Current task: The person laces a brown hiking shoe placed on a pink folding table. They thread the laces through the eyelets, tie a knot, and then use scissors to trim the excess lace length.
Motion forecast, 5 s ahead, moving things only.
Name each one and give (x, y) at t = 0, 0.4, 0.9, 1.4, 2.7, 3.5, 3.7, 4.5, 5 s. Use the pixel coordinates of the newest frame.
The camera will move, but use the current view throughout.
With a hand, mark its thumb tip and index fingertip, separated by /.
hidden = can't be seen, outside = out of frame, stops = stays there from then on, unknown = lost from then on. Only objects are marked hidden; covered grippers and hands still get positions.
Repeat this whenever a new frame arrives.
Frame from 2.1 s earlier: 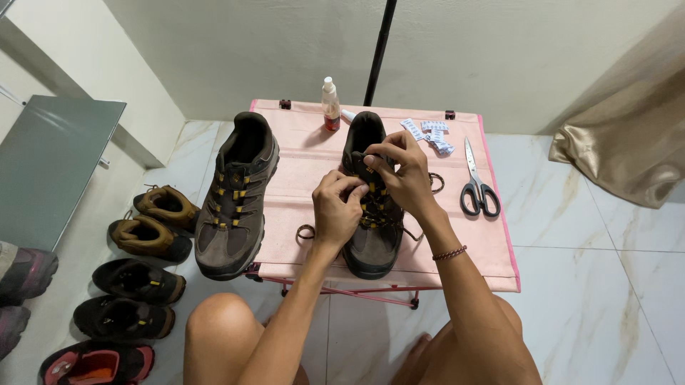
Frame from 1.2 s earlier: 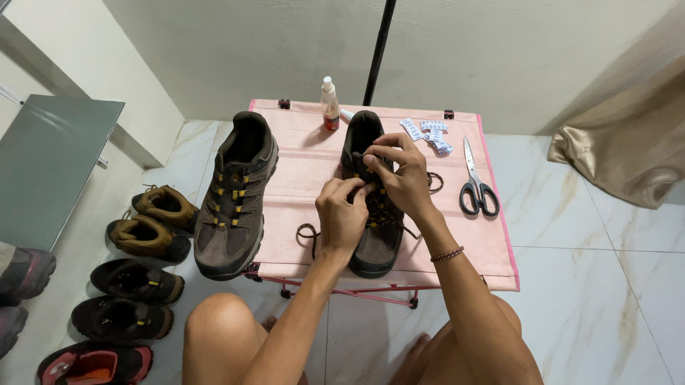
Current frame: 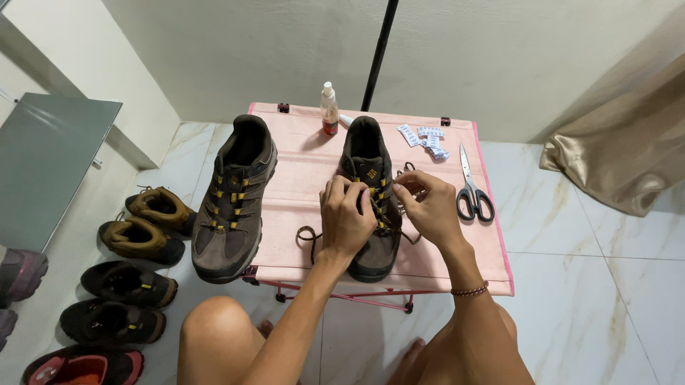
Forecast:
left hand: (369, 195)/(368, 198) (366, 172)/(369, 163) (358, 167)/(360, 169) (357, 168)/(360, 169) (359, 173)/(360, 173) (349, 184)/(347, 175) (351, 214)/(357, 193) (356, 214)/(361, 198) (362, 204)/(361, 198)
right hand: (395, 192)/(394, 188) (397, 191)/(395, 187) (381, 202)/(382, 192) (376, 199)/(378, 197) (409, 173)/(404, 172) (394, 194)/(399, 186) (382, 200)/(388, 195) (450, 175)/(462, 182) (392, 190)/(392, 195)

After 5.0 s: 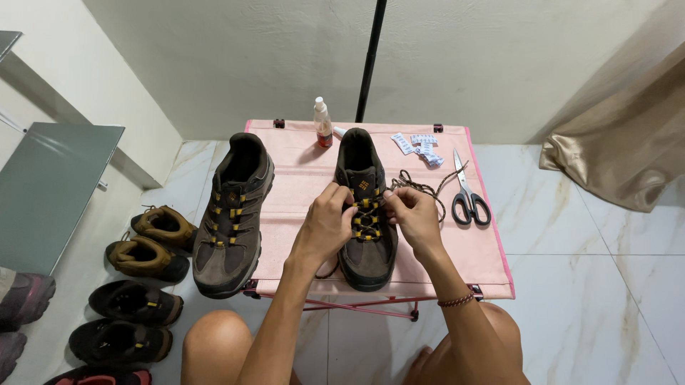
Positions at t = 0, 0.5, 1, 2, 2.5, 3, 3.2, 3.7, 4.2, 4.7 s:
brown patterned shoelace: (369, 212) (367, 210) (369, 213) (370, 207) (362, 209) (361, 209) (356, 211) (337, 198) (346, 214) (326, 217)
left hand: (356, 214)/(355, 209) (347, 204)/(348, 207) (340, 197)/(341, 184) (355, 191)/(358, 168) (344, 212)/(348, 209) (340, 192)/(341, 196) (331, 204)/(330, 205) (327, 183)/(326, 173) (350, 199)/(348, 229) (262, 170)/(272, 167)
right hand: (386, 199)/(386, 204) (398, 193)/(400, 189) (399, 195)/(398, 196) (403, 191)/(393, 195) (394, 185)/(389, 184) (381, 197)/(387, 179) (413, 172)/(406, 171) (348, 219)/(347, 200) (347, 227)/(348, 228) (382, 254)/(373, 251)

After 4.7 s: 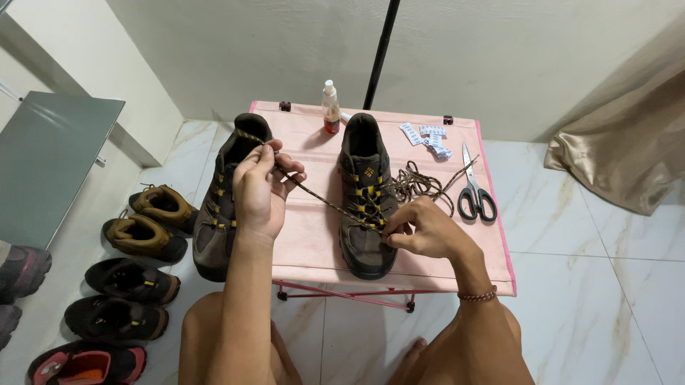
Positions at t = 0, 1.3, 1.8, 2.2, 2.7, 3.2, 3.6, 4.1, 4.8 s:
brown patterned shoelace: (334, 205) (359, 208) (360, 205) (362, 205) (361, 203) (361, 191) (361, 194) stops
left hand: (271, 153)/(281, 151) (352, 201)/(355, 208) (352, 194)/(358, 204) (350, 195)/(355, 204) (350, 197)/(354, 203) (357, 195)/(358, 204) (354, 197)/(358, 205) (362, 191)/(355, 200) (352, 186)/(352, 187)
right hand: (388, 246)/(379, 242) (369, 191)/(364, 178) (368, 194)/(362, 181) stops

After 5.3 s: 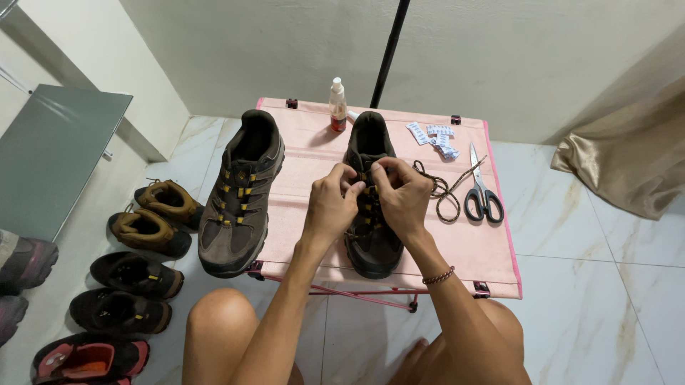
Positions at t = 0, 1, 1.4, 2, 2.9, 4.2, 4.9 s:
brown patterned shoelace: (368, 195) (372, 186) (372, 184) (358, 189) (382, 185) stops
left hand: (363, 190)/(358, 185) (336, 176)/(324, 163) (336, 173)/(340, 171) (341, 190)/(338, 176) (366, 199)/(357, 179) (370, 201)/(369, 183) (369, 196)/(370, 181)
right hand: (377, 172)/(376, 170) (487, 165)/(481, 167) (457, 169)/(457, 171) (377, 184)/(371, 172) (451, 160)/(450, 160) (427, 163)/(435, 169) (448, 164)/(455, 161)

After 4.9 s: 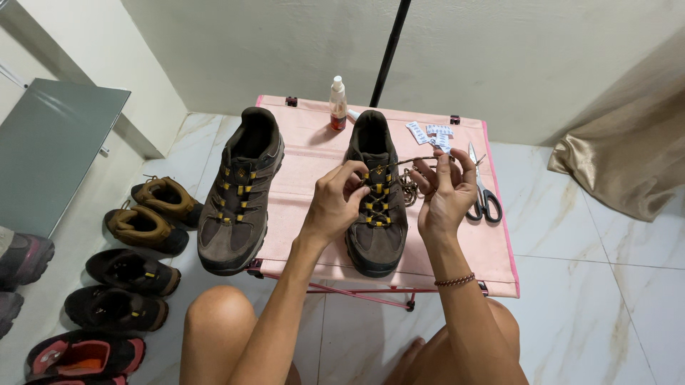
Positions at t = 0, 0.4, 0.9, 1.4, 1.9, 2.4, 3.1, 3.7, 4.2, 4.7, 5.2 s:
brown patterned shoelace: (381, 184) (372, 190) (379, 187) (381, 187) (380, 189) (376, 181) (369, 188) (379, 198) stops
left hand: (368, 193)/(369, 177) (363, 193)/(364, 176) (367, 194)/(375, 171) (371, 191)/(375, 173) (367, 186)/(375, 175) (347, 161)/(352, 162) (301, 179)/(297, 164) (375, 213)/(381, 186) (356, 186)/(352, 203) (314, 179)/(311, 189) (361, 173)/(371, 146)
right hand: (447, 162)/(454, 159) (372, 181)/(382, 161) (409, 160)/(410, 158) (412, 167)/(416, 164) (423, 171)/(427, 162) (400, 191)/(404, 164) (428, 169)/(432, 158) (412, 186)/(406, 178) (470, 169)/(462, 170) (481, 169)/(469, 167) (389, 188)/(395, 176)

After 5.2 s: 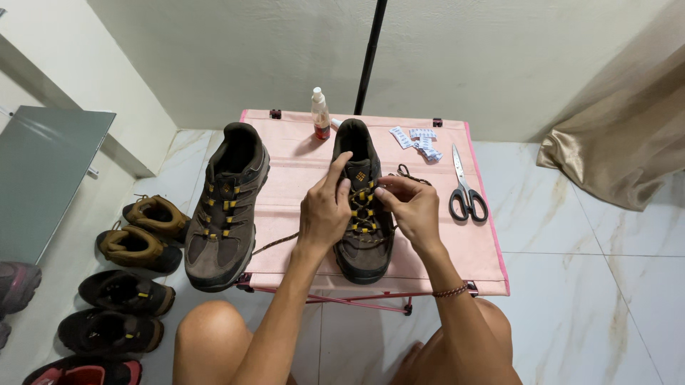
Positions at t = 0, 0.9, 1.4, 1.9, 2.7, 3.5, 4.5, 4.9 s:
brown patterned shoelace: (364, 203) (370, 202) (368, 203) (370, 201) (373, 197) (375, 197) (378, 195) (366, 206)
left hand: (344, 184)/(352, 156) (370, 193)/(366, 193) (366, 185)/(369, 189) (370, 190)/(370, 192) (374, 209)/(373, 199) (373, 210)/(373, 200) (373, 213)/(368, 197) (360, 204)/(367, 197)
right hand: (374, 196)/(379, 184) (377, 203)/(377, 200) (375, 198)/(375, 198) (378, 194)/(378, 191) (381, 181)/(380, 183) (383, 184)/(387, 194) (473, 165)/(462, 173) (372, 186)/(378, 191)

